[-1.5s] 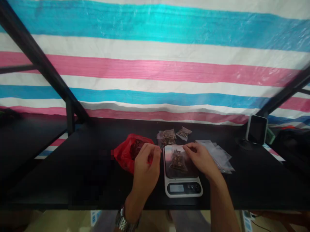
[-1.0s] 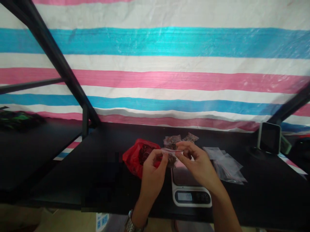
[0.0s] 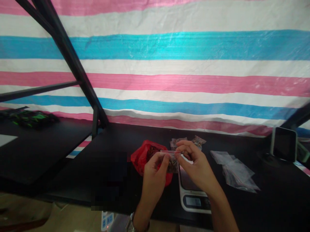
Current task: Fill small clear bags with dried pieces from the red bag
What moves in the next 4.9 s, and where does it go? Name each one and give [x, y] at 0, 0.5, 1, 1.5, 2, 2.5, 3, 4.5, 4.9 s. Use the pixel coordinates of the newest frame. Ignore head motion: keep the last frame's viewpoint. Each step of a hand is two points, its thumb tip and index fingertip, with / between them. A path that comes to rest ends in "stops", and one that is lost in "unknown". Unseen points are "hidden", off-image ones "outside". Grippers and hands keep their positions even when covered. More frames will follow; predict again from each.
clear zip bag of dried pieces: [171, 161] [171, 162] [171, 161] [171, 160] [191, 143] [197, 149] stops
small clear zip bag: hidden hidden hidden hidden hidden hidden [230, 162] [159, 159] [170, 171]
left hand: [170, 153]/[172, 157] [169, 155]/[172, 157] [170, 157]/[173, 158] [166, 158]/[166, 157] [154, 152]/[156, 147] [149, 155]/[152, 154] [160, 161]/[164, 161] [166, 175]/[158, 165] [177, 180]/[168, 160]
right hand: [176, 153]/[176, 145] [175, 155]/[175, 147] [174, 156]/[173, 147] [170, 158]/[167, 147] [198, 139]/[202, 138] [224, 159]/[225, 157] [231, 153]/[228, 154] [165, 166]/[160, 163] [170, 169]/[169, 175]

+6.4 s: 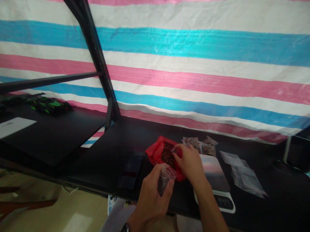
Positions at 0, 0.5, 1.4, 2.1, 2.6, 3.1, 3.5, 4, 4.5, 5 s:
small clear zip bag: [166, 178] [157, 170] [160, 175] [159, 183] [162, 177] [166, 172] [169, 168] [168, 168] [157, 162] [154, 159]
small clear scoop cup: [177, 151] [167, 158] [178, 157] [187, 166] [176, 159] [174, 160] [181, 155] [177, 155] [173, 154] [170, 159]
red plastic bag: [165, 157] [166, 160] [170, 158] [174, 163] [172, 161] [173, 162] [182, 162] stops
left hand: [171, 179]/[171, 169] [156, 160]/[162, 159] [154, 163]/[162, 163] [152, 169]/[156, 168] [155, 166]/[160, 164] unknown
right hand: [175, 153]/[173, 150] [169, 159]/[169, 159] [179, 159]/[176, 157] [188, 166]/[185, 165] [175, 162]/[173, 161] [176, 157]/[174, 159] [186, 152]/[183, 150] [182, 160]/[179, 149] [173, 155]/[171, 152] [171, 156]/[170, 157]

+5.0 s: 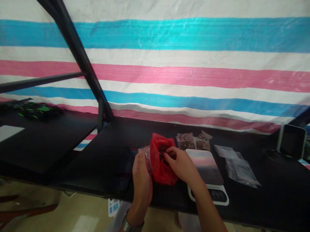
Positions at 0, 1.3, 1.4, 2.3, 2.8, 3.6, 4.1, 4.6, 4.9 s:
small clear zip bag: [145, 159] [160, 162] [159, 161] [151, 157] [158, 159] [154, 157] [157, 165] [154, 167] [153, 165]
small clear scoop cup: [164, 157] [164, 151] [164, 149] [164, 154] [171, 148] [171, 150] [177, 153] [174, 161] [172, 160]
red plastic bag: [163, 159] [163, 159] [163, 159] [163, 159] [163, 159] [163, 159] [163, 159] [169, 164] [169, 166]
left hand: [144, 150]/[148, 149] [166, 160]/[161, 148] [165, 159]/[160, 148] [156, 151]/[155, 149] [164, 158]/[158, 148] [161, 154]/[155, 148] [164, 159]/[159, 156] [162, 160]/[157, 157] [158, 158]/[155, 156]
right hand: [165, 154]/[164, 155] [169, 156]/[164, 147] [169, 153]/[166, 144] [165, 154]/[163, 153] [174, 146]/[172, 145] [174, 152]/[170, 145] [176, 155]/[175, 151] [174, 163]/[170, 162] [172, 163]/[168, 160]

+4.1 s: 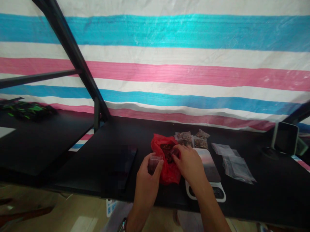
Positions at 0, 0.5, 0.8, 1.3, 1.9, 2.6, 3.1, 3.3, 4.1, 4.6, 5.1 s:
small clear zip bag: [155, 164] [152, 166] [150, 164] [154, 163] [160, 160] [157, 159] [153, 155] [153, 154] [155, 154] [152, 149] [149, 151]
small clear scoop cup: [174, 152] [172, 160] [170, 159] [171, 155] [173, 149] [171, 145] [172, 149] [170, 151] [172, 153] [171, 148] [172, 149]
red plastic bag: [166, 159] [166, 163] [166, 165] [165, 161] [167, 160] [167, 160] [167, 160] [166, 159] [168, 160] [166, 160] [164, 159]
left hand: [162, 158]/[157, 155] [159, 159]/[155, 156] [156, 157]/[152, 156] [160, 154]/[156, 153] [167, 160]/[158, 149] [163, 155]/[156, 146] [161, 150]/[156, 146] [159, 148]/[157, 146] [155, 144]/[156, 144] [153, 141]/[153, 140] [148, 140]/[150, 140]
right hand: [174, 154]/[172, 150] [172, 162]/[168, 161] [170, 162]/[166, 160] [167, 155]/[166, 153] [177, 145]/[174, 144] [173, 150]/[170, 143] [171, 149]/[170, 146] [169, 152]/[168, 150] [170, 152]/[169, 152] [170, 148]/[170, 146] [171, 148]/[170, 146]

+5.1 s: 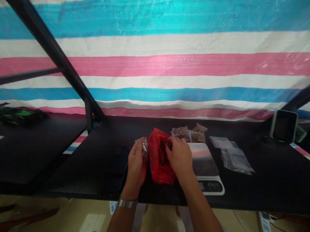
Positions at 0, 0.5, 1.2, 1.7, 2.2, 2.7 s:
small clear zip bag: [143, 150] [144, 147] [150, 154] [151, 156] [155, 154] [142, 162]
small clear scoop cup: [168, 145] [166, 145] [159, 141] [156, 145] [161, 142] [164, 150]
left hand: [142, 138]/[145, 138] [142, 135]/[147, 138] [155, 153]/[150, 141] [156, 153]/[153, 141] [161, 152]/[157, 141] [134, 157]/[139, 141]
right hand: [167, 145]/[166, 143] [163, 145]/[162, 144] [162, 144]/[160, 140] [161, 151]/[156, 141] [165, 147]/[161, 138] [169, 148]/[167, 147]

